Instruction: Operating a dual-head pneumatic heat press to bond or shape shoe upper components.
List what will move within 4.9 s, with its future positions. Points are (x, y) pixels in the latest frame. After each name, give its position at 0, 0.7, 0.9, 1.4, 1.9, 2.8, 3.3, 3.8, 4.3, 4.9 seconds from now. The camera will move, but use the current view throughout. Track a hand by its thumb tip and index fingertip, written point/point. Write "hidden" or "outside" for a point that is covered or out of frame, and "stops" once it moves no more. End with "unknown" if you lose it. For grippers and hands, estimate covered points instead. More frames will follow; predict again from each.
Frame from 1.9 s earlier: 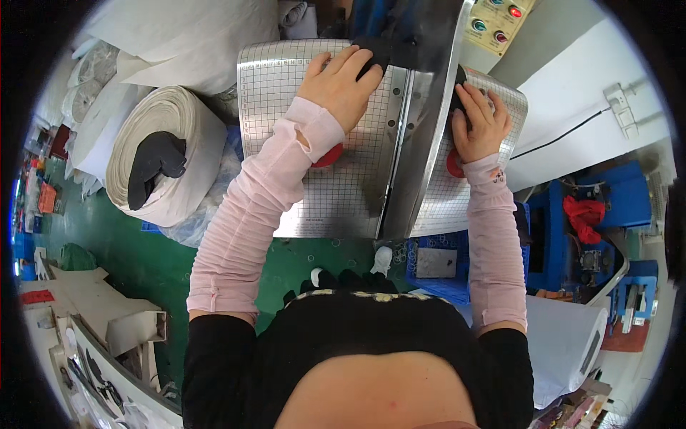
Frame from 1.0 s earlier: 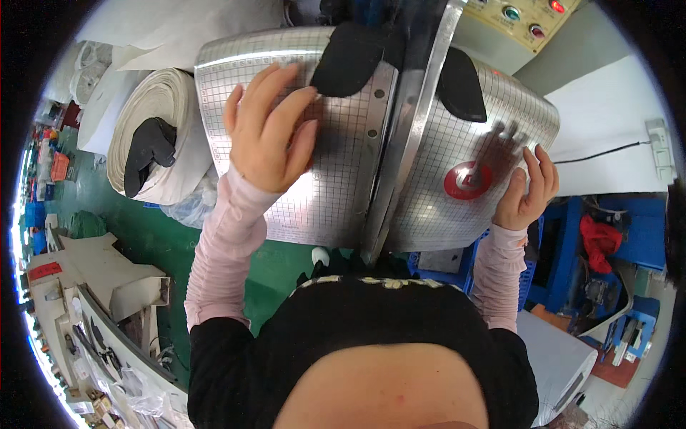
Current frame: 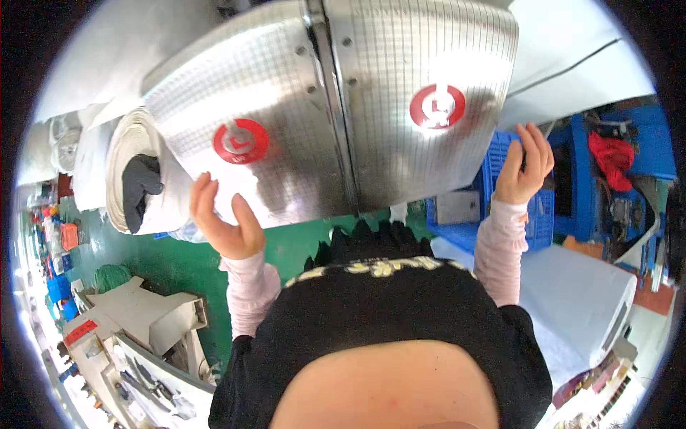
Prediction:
left hand: (233, 195)/(212, 180) (249, 237)/(246, 230) (236, 252)/(232, 246) (245, 259)/(250, 266) (256, 255)/(258, 262) (257, 250)/(261, 256) (258, 248)/(261, 256) (258, 248)/(262, 254) (258, 251)/(262, 258) (256, 251)/(260, 259)
right hand: (516, 142)/(520, 127) (443, 31)/(442, 15) outside outside (408, 4)/(406, 4) (408, 9)/(411, 10) (406, 7)/(406, 9) (401, 5)/(401, 7) outside outside

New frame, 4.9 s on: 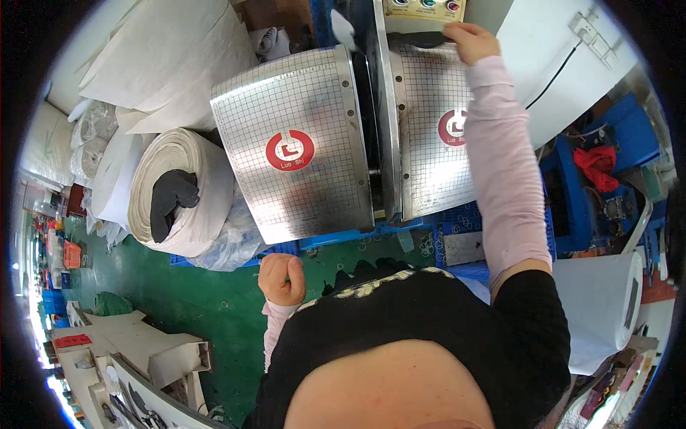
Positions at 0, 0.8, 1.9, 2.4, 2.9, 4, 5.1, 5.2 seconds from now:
black fabric shoe upper: (416, 40) (551, 200) (528, 236) (507, 224) (512, 242) stops
black fabric shoe upper: (171, 192) (171, 192) (171, 192) (171, 192) (171, 192) (148, 149) (351, 52) (356, 54)
left hand: (293, 257)/(295, 265) (498, 250)/(497, 244) (492, 237)/(489, 225) (458, 276)/(464, 263) (279, 267)/(276, 262) (133, 131)/(113, 127) (346, 76)/(342, 55) (344, 78)/(345, 58)
right hand: (447, 29)/(448, 29) (565, 183)/(563, 183) (500, 272)/(502, 266) (501, 238)/(511, 231) (501, 262)/(510, 255) (479, 260)/(481, 256) (481, 216)/(486, 209) (481, 181)/(486, 171)

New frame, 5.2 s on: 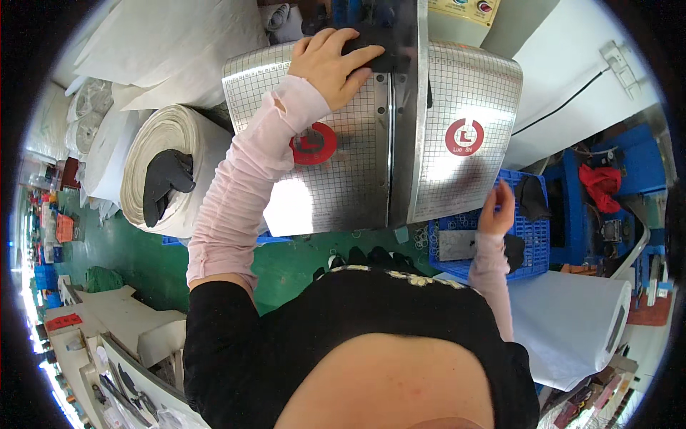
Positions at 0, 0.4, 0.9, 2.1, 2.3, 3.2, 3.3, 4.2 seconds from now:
black fabric shoe upper: (386, 47) (384, 48) hidden (387, 39) (387, 39) (378, 44) (379, 45) (408, 49)
left hand: (366, 68)/(369, 47) (351, 85)/(357, 56) (336, 75)/(346, 47) (345, 76)/(354, 49) (345, 73)/(354, 46) (340, 82)/(349, 51) (340, 83)/(350, 52) (307, 165)/(297, 140)
right hand: (490, 192)/(496, 182) (438, 99)/(431, 75) (454, 76)/(442, 59) (450, 75)/(441, 57) (450, 74)/(441, 55) (450, 79)/(441, 60) (452, 81)/(442, 61) (494, 111)/(492, 93)

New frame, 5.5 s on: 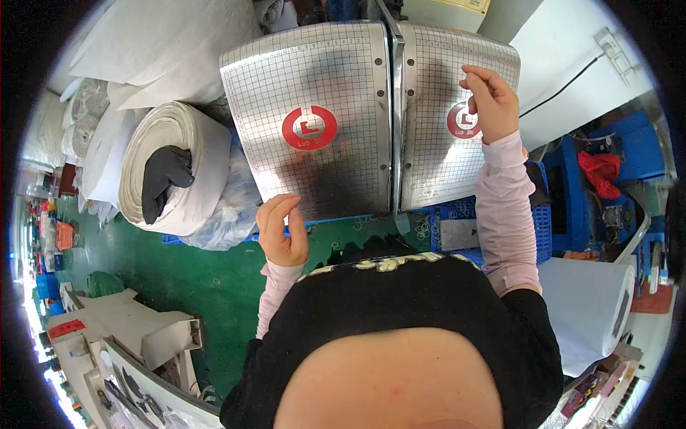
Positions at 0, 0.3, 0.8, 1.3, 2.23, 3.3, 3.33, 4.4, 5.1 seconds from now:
black fabric shoe upper: hidden hidden hidden hidden hidden hidden hidden (549, 186) (487, 258)
left hand: (296, 211)/(298, 200) (288, 219)/(292, 211) (285, 222)/(292, 216) (290, 224)/(294, 219) (283, 224)/(289, 220) (284, 234)/(288, 232) (284, 235)/(288, 233) (409, 263)/(417, 254) (477, 255)/(475, 248)
right hand: (469, 78)/(462, 69) (481, 82)/(472, 74) (496, 93)/(485, 89) (485, 98)/(476, 89) (477, 82)/(468, 75) (445, 24)/(437, 28) (442, 19)/(434, 25) (590, 189)/(585, 177) (521, 270)/(521, 263)

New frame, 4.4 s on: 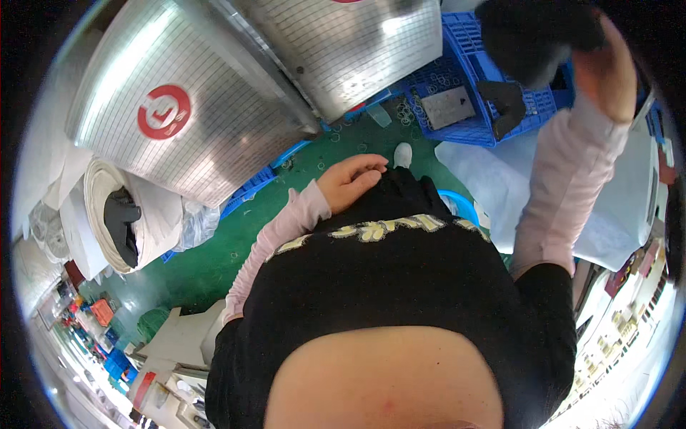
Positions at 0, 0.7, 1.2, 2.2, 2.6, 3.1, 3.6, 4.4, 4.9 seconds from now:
black fabric shoe upper: (531, 34) (483, 136) (504, 109) (506, 102) stops
left hand: (377, 177)/(385, 162) (469, 134)/(465, 125) (484, 95)/(481, 85) (377, 183)/(374, 175) (318, 233)/(315, 233) (315, 260)/(312, 260) (312, 249)/(309, 249) (314, 262)/(312, 261) (316, 261)/(315, 258)
right hand: (596, 40)/(581, 22) (528, 143)/(526, 134) (493, 151)/(493, 144) (470, 151)/(472, 149) (476, 141)/(476, 139) (481, 139)/(481, 137) stops

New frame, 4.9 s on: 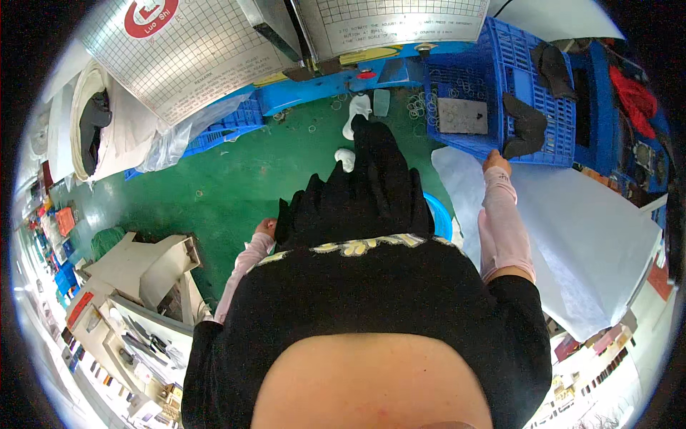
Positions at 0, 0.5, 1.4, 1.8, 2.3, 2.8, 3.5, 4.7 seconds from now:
left hand: (275, 220)/(275, 218) (272, 227)/(271, 224) (273, 219)/(272, 217) (274, 218)/(275, 217) (274, 210)/(276, 209) (284, 214)/(283, 214) (276, 218)/(277, 217) (134, 115)/(119, 117)
right hand: (488, 155)/(489, 154) (489, 155)/(490, 153) (487, 158)/(489, 155) (487, 159)/(490, 158) (489, 158)/(490, 155) (489, 157)/(490, 155) (487, 156)/(490, 153) (428, 75)/(431, 72)

